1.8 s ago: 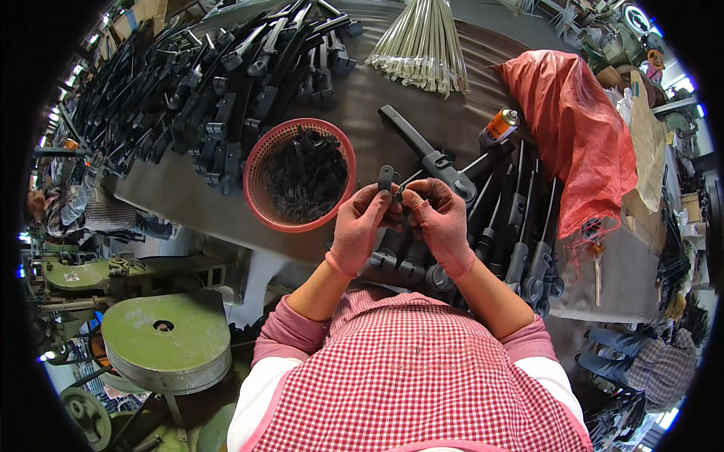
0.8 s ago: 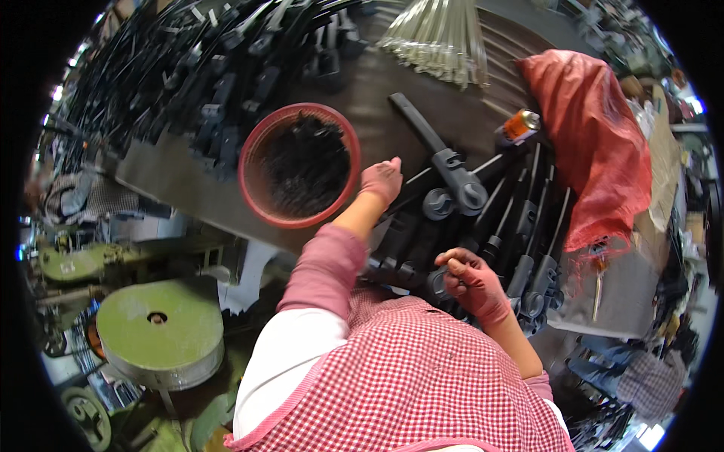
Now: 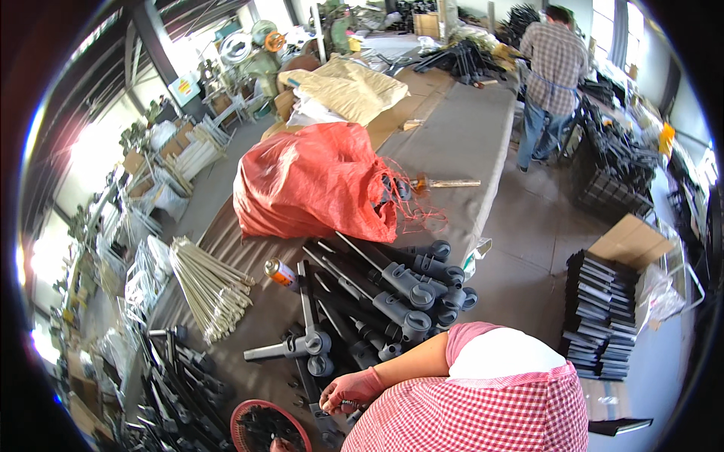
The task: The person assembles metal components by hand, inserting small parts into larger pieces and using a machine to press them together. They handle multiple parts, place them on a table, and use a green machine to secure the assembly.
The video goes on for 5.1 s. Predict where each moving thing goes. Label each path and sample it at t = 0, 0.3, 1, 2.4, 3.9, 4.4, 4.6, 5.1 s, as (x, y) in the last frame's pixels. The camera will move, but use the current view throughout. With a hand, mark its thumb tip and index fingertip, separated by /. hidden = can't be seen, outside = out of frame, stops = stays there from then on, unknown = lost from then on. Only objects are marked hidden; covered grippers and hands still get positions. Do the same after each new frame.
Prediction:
small dark plastic clip: hidden hidden (321, 390) (282, 404) hidden (284, 398) stops
small dark plastic clip: hidden hidden hidden hidden (305, 376) (313, 388) (314, 385) (299, 405)
left hand: (279, 434)/(280, 434) (274, 419)/(280, 418) (318, 396)/(319, 393) (292, 403)/(287, 406) (305, 398)/(307, 392) (313, 397)/(312, 393) (319, 395)/(305, 379) (296, 412)/(299, 405)
right hand: (323, 407)/(324, 410) (321, 390)/(326, 394) (327, 391)/(326, 392) (366, 407)/(369, 413) (319, 396)/(315, 390) (327, 406)/(317, 393) (332, 403)/(319, 390) (324, 402)/(308, 379)

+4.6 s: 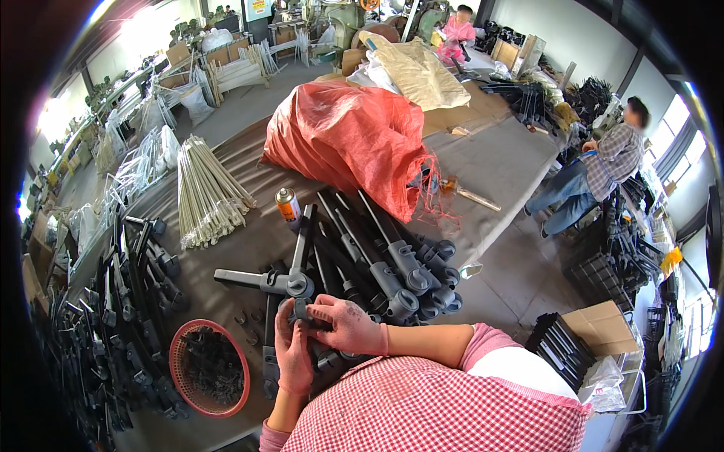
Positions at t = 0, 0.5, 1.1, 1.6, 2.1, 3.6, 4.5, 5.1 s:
small dark plastic clip: (301, 311) (282, 325) (298, 355) (239, 302) hidden hidden hidden hidden
left hand: (300, 324)/(292, 302) (274, 333)/(281, 325) (291, 360)/(304, 352) (234, 299)/(240, 307) (245, 289)/(250, 289) (208, 364)/(202, 359) (188, 358)/(189, 358) (316, 333)/(308, 321)
right hand: (313, 337)/(305, 318) (311, 330)/(305, 299) (310, 348)/(307, 350) (347, 318)/(341, 316) (358, 313)/(349, 312) (335, 348)/(329, 353) (336, 338)/(337, 348) (330, 334)/(333, 340)

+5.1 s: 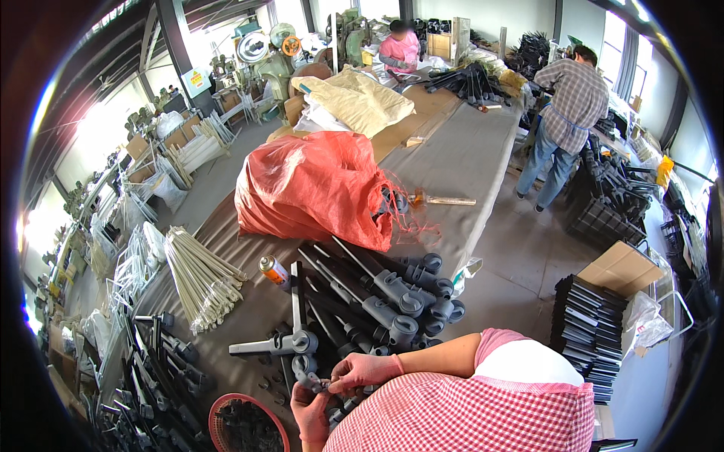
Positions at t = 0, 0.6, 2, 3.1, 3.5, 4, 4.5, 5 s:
black tube with grey hinge joint: hidden hidden hidden (474, 38) (474, 38) (474, 38) (474, 38) (456, 76)
small dark plastic clip: (310, 383) (312, 384) (465, 304) (502, 146) (489, 133) (479, 123) (462, 125) (462, 126)
small metal spring: (324, 385) (330, 384) (474, 311) hidden hidden hidden hidden hidden
left hand: (322, 389)/(312, 381) (329, 387)/(316, 380) (471, 312)/(462, 302) (506, 152)/(504, 149) (496, 136)/(492, 136) (474, 121)/(482, 123) (458, 123)/(465, 125) (460, 125)/(466, 127)
right hand: (331, 388)/(337, 392) (340, 389)/(342, 392) (503, 126)/(501, 130) (501, 92)/(502, 95) (481, 82)/(482, 86) (453, 76)/(453, 79) (445, 99)/(442, 95) (445, 110)/(440, 108)

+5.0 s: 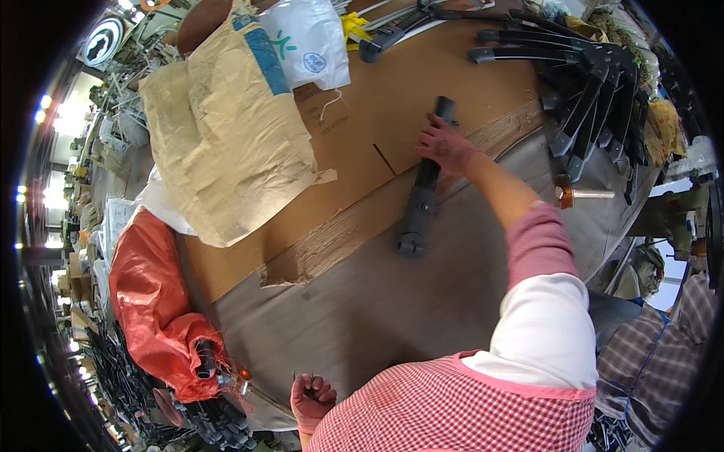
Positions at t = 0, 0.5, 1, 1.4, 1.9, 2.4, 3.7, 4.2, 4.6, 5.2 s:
black tube with grey hinge joint: (425, 181) outside outside outside outside outside outside outside outside (171, 444)
small dark plastic clip: (303, 381) (310, 427) outside hidden hidden hidden outside hidden hidden hidden
left hand: (299, 376)/(307, 389) (302, 423)/(312, 433) outside outside outside outside outside outside (163, 446)/(163, 445) (180, 433)/(184, 434)
right hand: (436, 158)/(421, 149) (491, 267)/(513, 248) outside outside outside outside outside outside outside/(171, 451) (191, 446)/(193, 443)

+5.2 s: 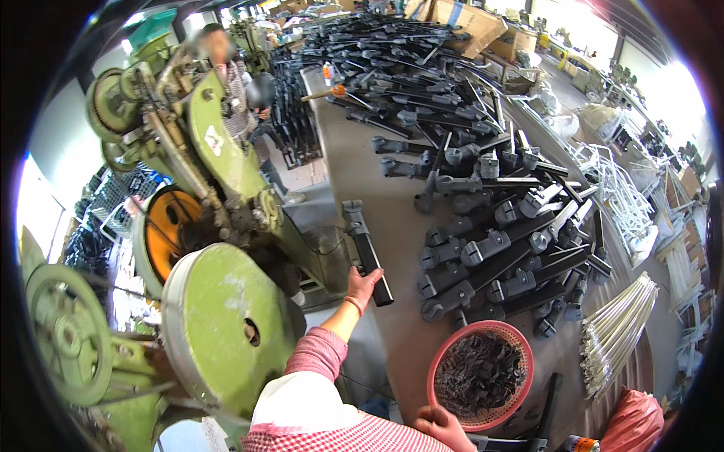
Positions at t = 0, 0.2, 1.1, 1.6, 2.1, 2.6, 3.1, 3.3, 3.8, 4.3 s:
black tube with grey hinge joint: (365, 251) (365, 193) (389, 158) stops
small dark plastic clip: hidden hidden (522, 397) outside outside outside outside outside (524, 424) (526, 403)
small metal spring: hidden hidden (515, 421) outside outside outside hidden hidden hidden hidden
left hand: (382, 266)/(371, 264) (369, 204)/(361, 207) (516, 393)/(532, 401) outside outside outside outside outside (491, 418)/(492, 415) (493, 382)/(493, 374)
right hand: (418, 422)/(419, 413) (429, 428)/(431, 419) (505, 441)/(515, 434) outside outside outside outside outside (516, 429)/(524, 427) (527, 407)/(529, 403)

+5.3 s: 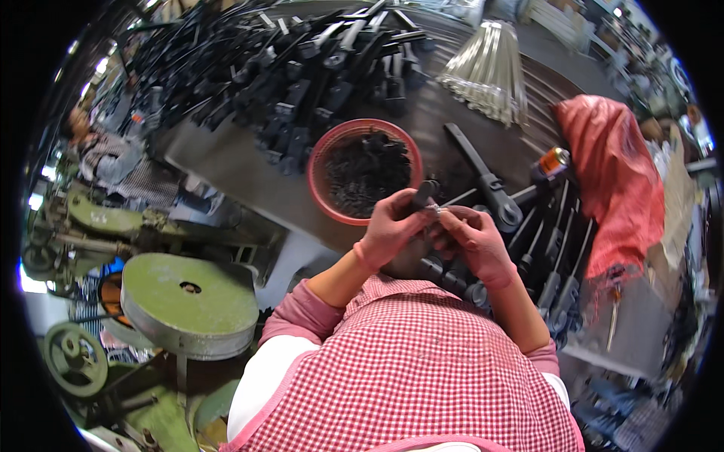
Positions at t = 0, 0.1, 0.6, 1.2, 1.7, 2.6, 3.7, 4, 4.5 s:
small dark plastic clip: (423, 194) (427, 193) (427, 196) (440, 206) (439, 216) hidden hidden hidden hidden
small dark plastic clip: hidden hidden hidden hidden hidden hidden (392, 204) (394, 183) (409, 200)
small metal spring: hidden hidden hidden hidden hidden hidden (400, 205) (404, 190) hidden
left hand: (434, 216)/(436, 208) (433, 209)/(434, 202) (434, 212)/(436, 210) (431, 216)/(435, 207) (430, 219)/(435, 213) (451, 174)/(449, 174) (380, 202)/(385, 199) (380, 188)/(391, 185) (396, 206)/(401, 204)
right hand: (451, 212)/(439, 218) (448, 214)/(437, 214) (448, 217)/(439, 215) (440, 223)/(438, 218) (432, 233)/(435, 220) (489, 227)/(487, 238) (413, 211)/(410, 202) (413, 197)/(410, 186) (412, 210)/(410, 203)

